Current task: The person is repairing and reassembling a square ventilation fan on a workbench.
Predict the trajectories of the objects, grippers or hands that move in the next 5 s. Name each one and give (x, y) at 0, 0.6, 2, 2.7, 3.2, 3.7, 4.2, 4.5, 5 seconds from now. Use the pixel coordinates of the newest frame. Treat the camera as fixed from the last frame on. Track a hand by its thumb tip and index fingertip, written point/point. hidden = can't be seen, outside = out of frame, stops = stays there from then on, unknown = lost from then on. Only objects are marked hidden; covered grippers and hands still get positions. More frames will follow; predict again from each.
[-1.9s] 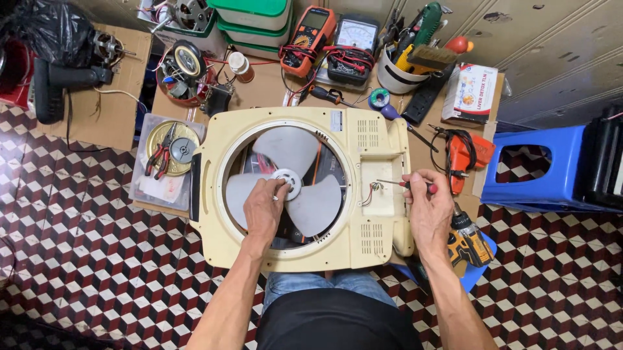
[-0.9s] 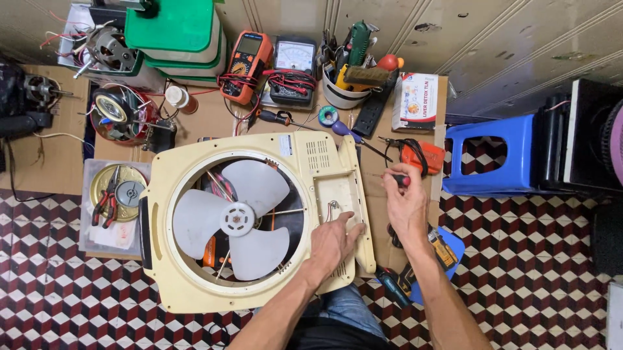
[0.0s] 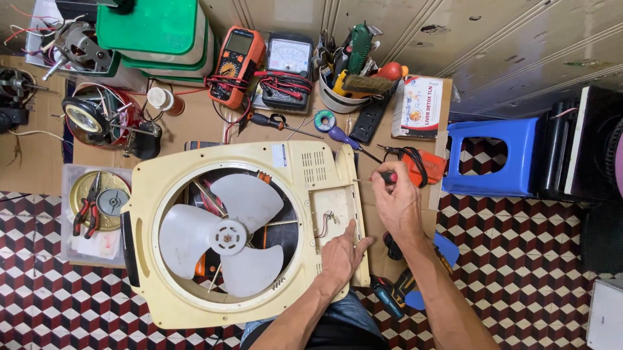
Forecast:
cream square fan housing: (245, 233) (245, 231) (243, 229) (244, 230) (242, 229) (241, 227) (243, 226) (240, 230) (237, 247)
red and black screwdriver: (382, 178) (359, 179) hidden hidden hidden hidden hidden hidden (395, 208)
left hand: (372, 240)/(349, 221) (369, 235)/(350, 216) (368, 238)/(349, 218) (367, 237)/(349, 217) (368, 236)/(347, 216) (367, 234)/(347, 217) (366, 238)/(350, 223) (355, 250)/(344, 237) (306, 263)/(310, 257)
right hand: (376, 175)/(383, 170) (355, 181)/(357, 173) (358, 181)/(347, 175) (349, 178)/(355, 176) (351, 175)/(363, 178) (351, 174)/(358, 166) (353, 177)/(356, 169) (351, 173)/(358, 169) (380, 209)/(384, 197)

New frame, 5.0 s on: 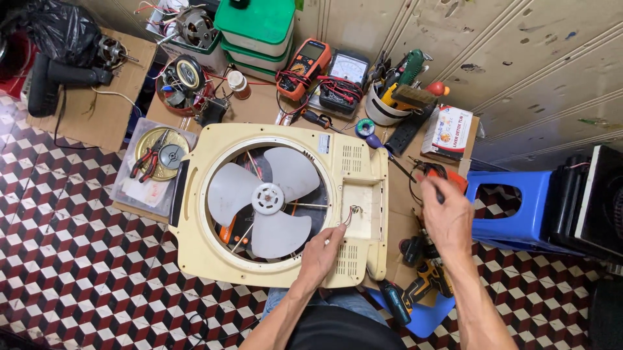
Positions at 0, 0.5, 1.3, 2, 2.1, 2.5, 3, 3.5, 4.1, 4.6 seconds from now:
red and black screwdriver: (434, 187) (379, 250) (341, 274) (359, 285) (359, 263) (360, 196) (385, 234) (370, 244) (378, 240) (363, 217)
small white plastic piece: (326, 241) (309, 249) (274, 257) (252, 269) (247, 266) (247, 259) (280, 260) (335, 248) (325, 230) (331, 232)
thin red and black fan wires: (351, 213) (351, 213) (351, 213) (351, 213) (351, 213) (350, 218) (352, 223) (350, 230) (346, 213) (348, 221)
left hand: (340, 229)/(341, 232) (307, 240)/(310, 232) (282, 257)/(288, 248) (250, 256)/(265, 263) (245, 254)/(260, 260) (242, 247)/(259, 250) (278, 246)/(291, 253) (346, 248)/(345, 236) (342, 227)/(341, 221) (344, 232)/(346, 226)
right hand: (421, 184)/(425, 177) (383, 248)/(372, 238) (338, 278)/(336, 270) (362, 264)/(356, 274) (366, 240)/(362, 247) (349, 208)/(349, 214) (357, 232)/(356, 228) (350, 242)/(349, 237) (361, 240)/(361, 232) (347, 224)/(345, 221)

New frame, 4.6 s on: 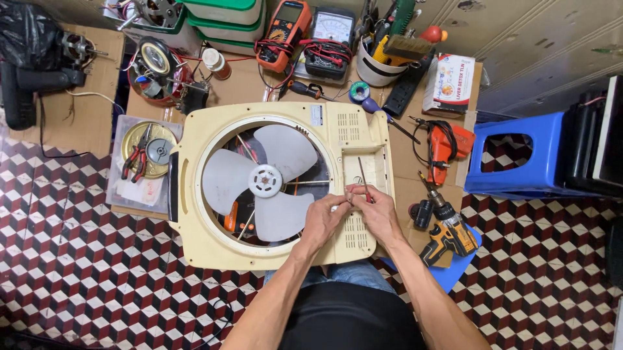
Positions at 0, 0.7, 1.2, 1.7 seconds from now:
red and black screwdriver: (366, 187) (371, 168) (379, 167) (380, 170)
thin red and black fan wires: (351, 192) (353, 179) (359, 188) (357, 188)
left hand: (348, 205)/(349, 198) (343, 198)/(344, 189) (255, 183)/(251, 172) (262, 180)/(256, 179)
right hand: (350, 196)/(348, 193) (357, 177)/(359, 174) (368, 178)/(366, 180) (367, 178)/(364, 181)

